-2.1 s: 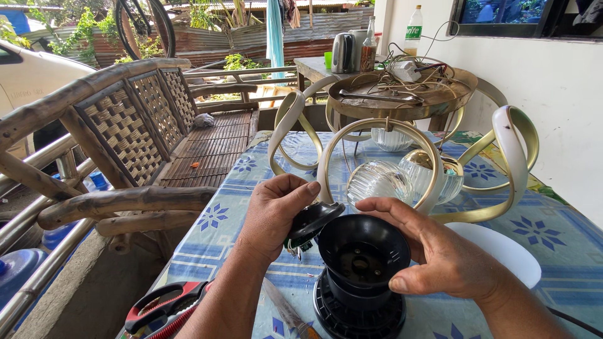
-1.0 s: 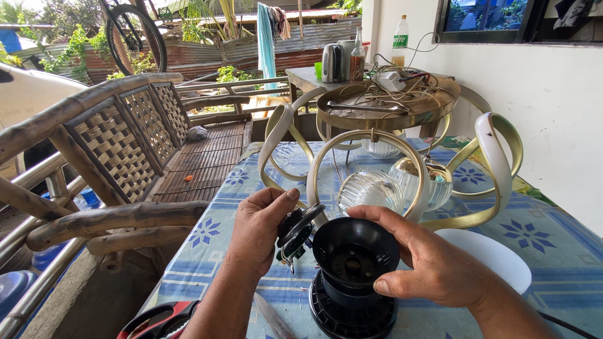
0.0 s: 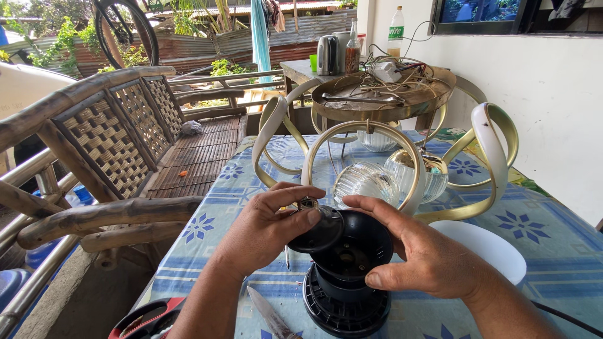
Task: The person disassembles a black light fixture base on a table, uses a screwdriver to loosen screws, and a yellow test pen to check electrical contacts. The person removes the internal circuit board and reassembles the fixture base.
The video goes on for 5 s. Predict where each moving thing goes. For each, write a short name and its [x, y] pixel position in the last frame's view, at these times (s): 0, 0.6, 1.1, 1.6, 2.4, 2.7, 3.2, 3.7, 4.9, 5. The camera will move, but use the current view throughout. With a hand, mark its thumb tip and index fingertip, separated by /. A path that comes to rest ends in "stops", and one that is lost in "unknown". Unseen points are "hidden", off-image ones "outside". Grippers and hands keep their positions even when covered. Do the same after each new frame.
black light fixture base: [349, 268] [349, 271] [348, 270] [346, 264] [339, 255] [334, 255] [329, 257] [328, 263] [338, 269] [338, 270]
black cap with circuit board: [315, 229] [296, 225] [275, 214] [265, 211] [251, 209] [271, 207] [288, 208] [325, 219] [349, 225] [349, 225]
left hand: [321, 212]/[325, 195] [292, 191]/[300, 198] [262, 181]/[282, 187] [258, 176]/[273, 187] [239, 168]/[260, 177] [256, 164]/[272, 178] [267, 161]/[270, 192] [333, 193]/[315, 197] [347, 226]/[348, 209] [347, 223]/[348, 205]
right hand: [372, 280]/[346, 202] [378, 279]/[342, 216] [377, 274]/[356, 234] [365, 278]/[377, 257] [347, 241]/[369, 244] [337, 256]/[361, 243] [332, 274]/[357, 255] [329, 259]/[345, 223] [336, 266]/[340, 207] [336, 268]/[340, 208]

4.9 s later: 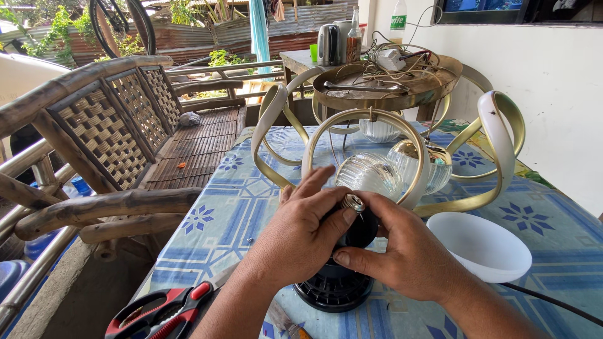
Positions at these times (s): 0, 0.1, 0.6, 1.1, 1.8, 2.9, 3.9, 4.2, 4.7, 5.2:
black light fixture base: [339, 259] [339, 259] [331, 249] [350, 251] [350, 234] [337, 228] [337, 233] stops
black cap with circuit board: [352, 213] [351, 213] [285, 213] [286, 237] [269, 271] [267, 282] stops
yellow-handled screwdriver: [281, 239] [281, 239] [281, 239] [281, 239] [281, 239] [264, 149] [287, 193] [283, 192] [284, 194] [286, 183]
left hand: [349, 215]/[350, 198] [349, 213]/[350, 195] [284, 180]/[286, 179] [291, 203]/[299, 204] [283, 214]/[276, 227] [276, 171]/[271, 181] [313, 200]/[307, 205] [311, 201]/[307, 207] [313, 202]/[308, 204] [315, 198]/[309, 208]
right hand: [338, 256]/[342, 196] [338, 257]/[342, 197] [340, 262]/[345, 217] [365, 259]/[371, 228] [342, 259]/[363, 165] [330, 257]/[372, 157] [325, 267]/[374, 160] [329, 270]/[372, 164] stops

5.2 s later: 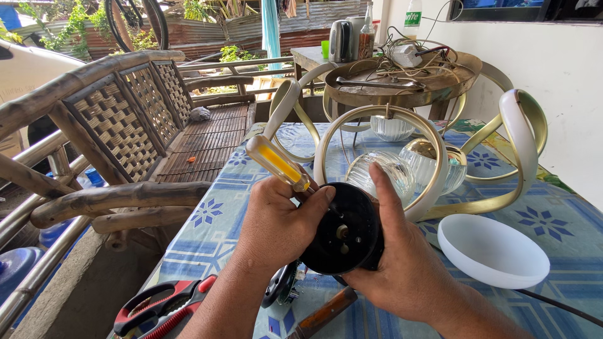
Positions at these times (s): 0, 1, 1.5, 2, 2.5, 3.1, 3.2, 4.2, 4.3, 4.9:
yellow-handled screwdriver: [298, 181] [292, 177] [292, 175] [298, 173] [283, 171] [287, 171] [288, 171] [295, 168] [293, 173] [290, 167]
left hand: [327, 197]/[320, 207] [325, 184]/[319, 181] [320, 176]/[318, 186] [328, 178]/[318, 176] [311, 168]/[307, 169] [314, 172]/[309, 172] [315, 174]/[309, 173] [321, 175]/[310, 165] [320, 178]/[319, 173] [318, 173]/[305, 186]
right hand: [338, 268]/[385, 165] [342, 267]/[371, 167] [339, 266]/[366, 166] [334, 264]/[362, 168] [338, 266]/[362, 172] [338, 266]/[357, 172] [338, 266]/[357, 173] [335, 268]/[353, 182] stops

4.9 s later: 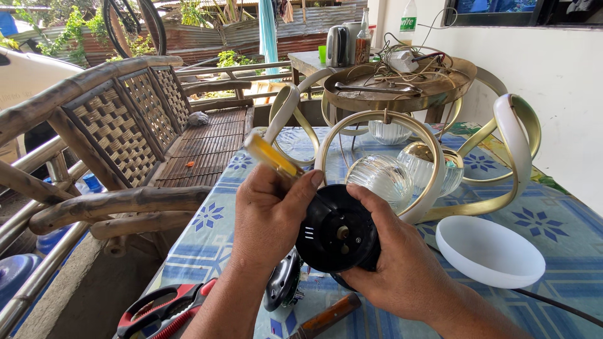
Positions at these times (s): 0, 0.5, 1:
yellow-handled screwdriver: [289, 169] [288, 178] [301, 172]
left hand: [317, 175]/[305, 187] [316, 179]/[311, 186] [312, 179]/[320, 168]

